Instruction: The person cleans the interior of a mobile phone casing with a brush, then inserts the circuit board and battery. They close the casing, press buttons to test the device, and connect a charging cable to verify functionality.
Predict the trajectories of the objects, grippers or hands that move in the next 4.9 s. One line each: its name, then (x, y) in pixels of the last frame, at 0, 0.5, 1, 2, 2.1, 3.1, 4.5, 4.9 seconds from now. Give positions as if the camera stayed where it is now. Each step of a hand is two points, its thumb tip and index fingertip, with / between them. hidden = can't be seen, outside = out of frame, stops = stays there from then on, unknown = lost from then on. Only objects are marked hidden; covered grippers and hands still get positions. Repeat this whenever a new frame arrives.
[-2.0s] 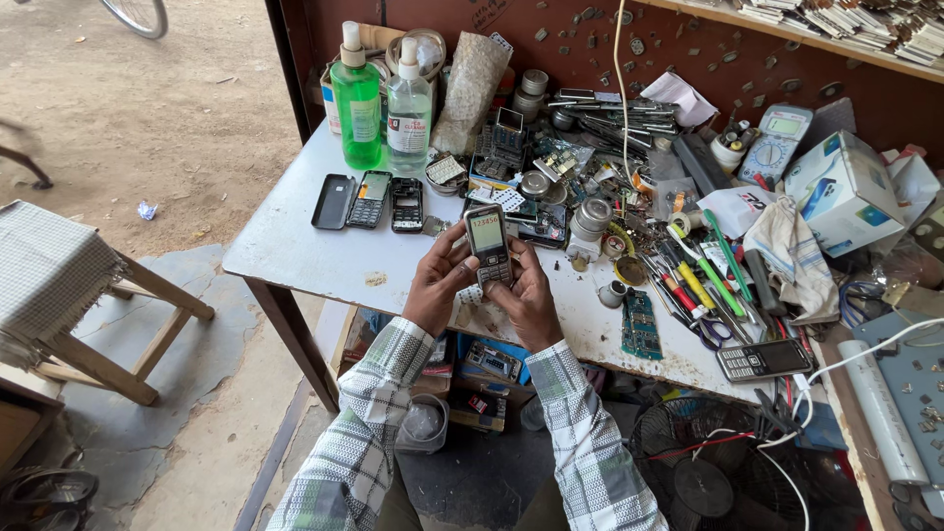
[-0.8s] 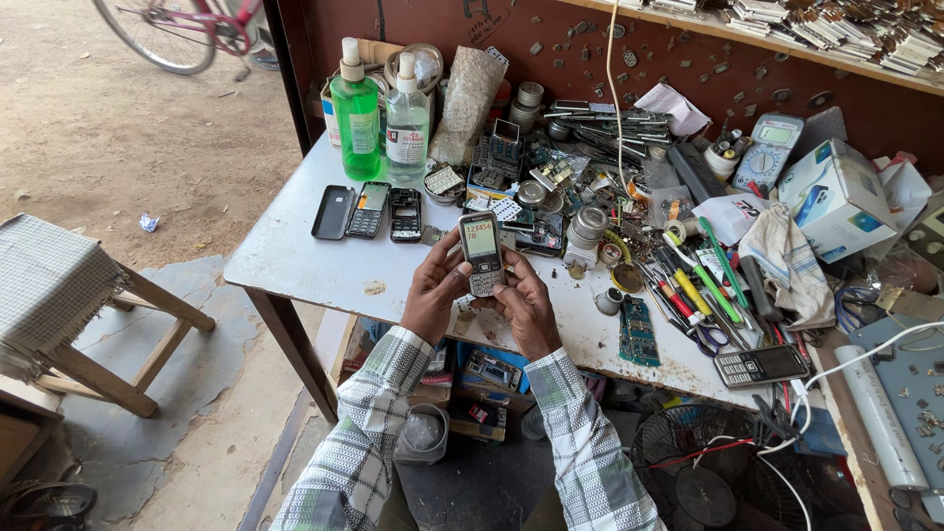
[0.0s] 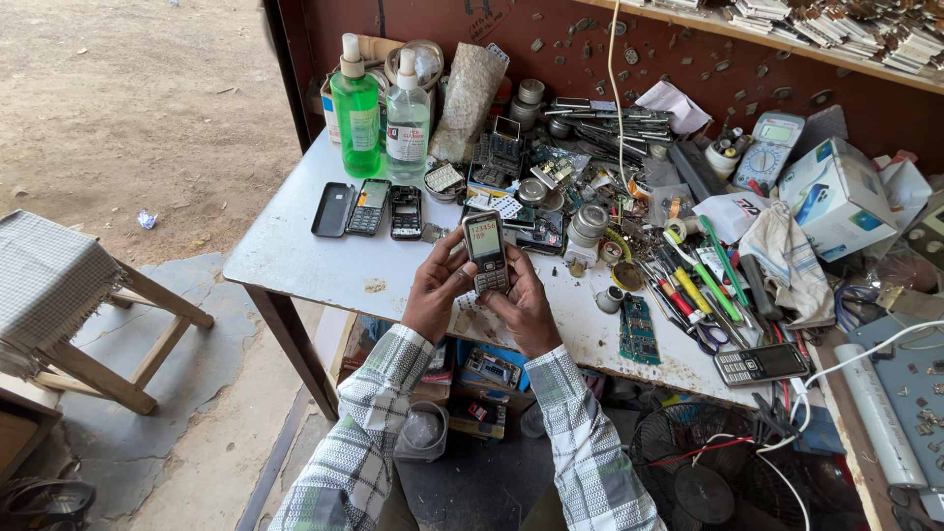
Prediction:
right hand: (483, 291)/(496, 242) (488, 290)/(494, 242) (490, 290)/(492, 242) (491, 291)/(494, 243) (490, 291)/(493, 243) (495, 290)/(492, 243) (501, 277)/(492, 256) (502, 277)/(493, 255)

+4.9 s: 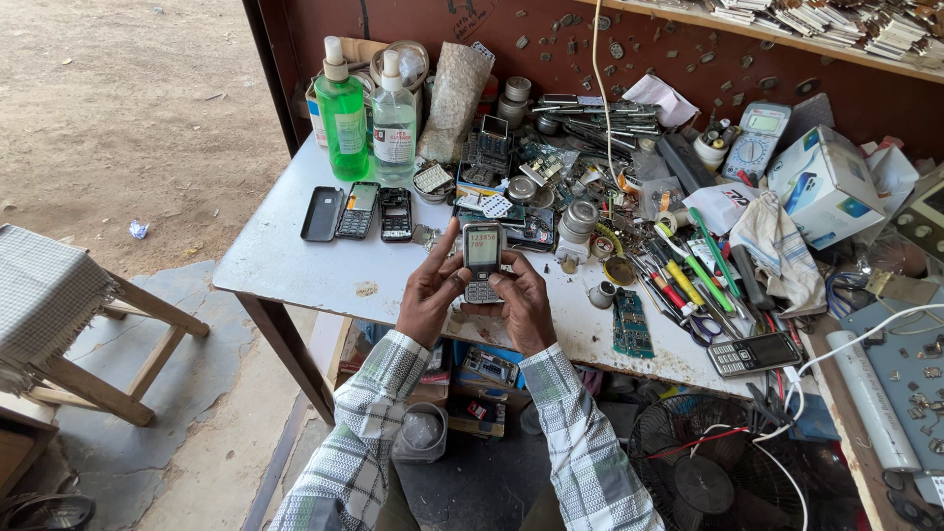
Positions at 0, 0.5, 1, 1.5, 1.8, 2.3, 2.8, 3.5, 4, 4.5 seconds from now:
left hand: (470, 273)/(454, 222) (471, 274)/(466, 229) (470, 274)/(463, 228) (469, 274)/(462, 228) (469, 274)/(461, 228) (470, 276)/(459, 226) (461, 283)/(448, 222) stops

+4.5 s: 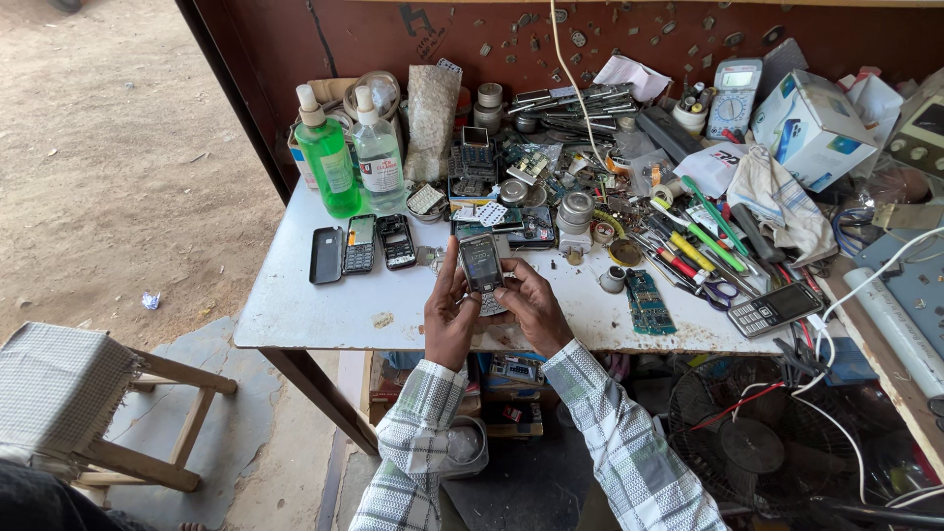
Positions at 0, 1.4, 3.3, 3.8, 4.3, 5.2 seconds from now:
silver keypad mobile phone: (482, 273) (490, 286) hidden hidden hidden (423, 462)
thin black cable: hidden hidden outside outside outside (672, 462)
left hand: (473, 300)/(448, 239) (488, 297)/(488, 272) (445, 420)/(450, 409) unknown
right hand: (497, 290)/(489, 266) (492, 295)/(491, 272) outside outside outside (661, 458)/(689, 442)

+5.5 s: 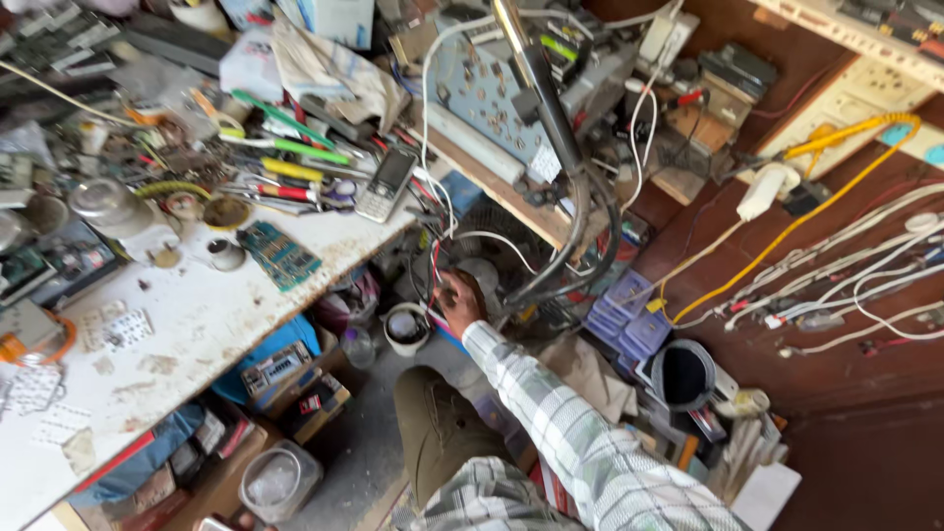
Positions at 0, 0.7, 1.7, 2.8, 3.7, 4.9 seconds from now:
silver keypad mobile phone: (218, 527) (238, 519) (255, 511) (353, 449) (376, 426) (377, 427)
white charging cable: (487, 235) (487, 235) (447, 250) (481, 295) (468, 301) (455, 296)
thin black cable: (443, 292) (460, 291) (484, 360) hidden hidden hidden
left hand: (247, 495)/(229, 479) (262, 483)/(239, 467) (274, 492)/(245, 474) (337, 447)/(314, 406) (364, 412)/(340, 367) (390, 431)/(319, 382)
right hand: (429, 283)/(437, 262) (446, 282)/(455, 268) (430, 179)/(438, 174) (415, 371)/(408, 354) (391, 400)/(388, 381) (399, 398)/(388, 371)

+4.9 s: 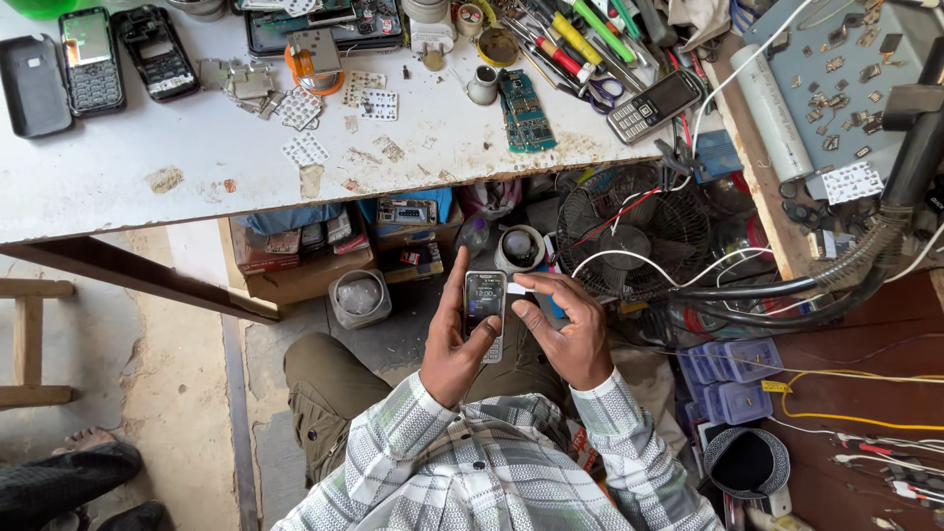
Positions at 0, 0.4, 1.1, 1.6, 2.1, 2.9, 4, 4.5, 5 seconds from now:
left hand: (492, 325)/(462, 247) (492, 322)/(463, 247) (486, 330)/(462, 246) (489, 312)/(464, 248) (486, 321)/(464, 247) (486, 321)/(464, 247) (441, 297)/(466, 248) (440, 301)/(463, 247) (431, 280)/(476, 254)
right hand: (516, 305)/(521, 277) (516, 303)/(519, 278) (515, 305)/(520, 277) (519, 301)/(522, 279) (518, 302)/(522, 278) (519, 301)/(523, 279) (524, 302)/(539, 260) (518, 304)/(525, 278) (522, 300)/(527, 280)

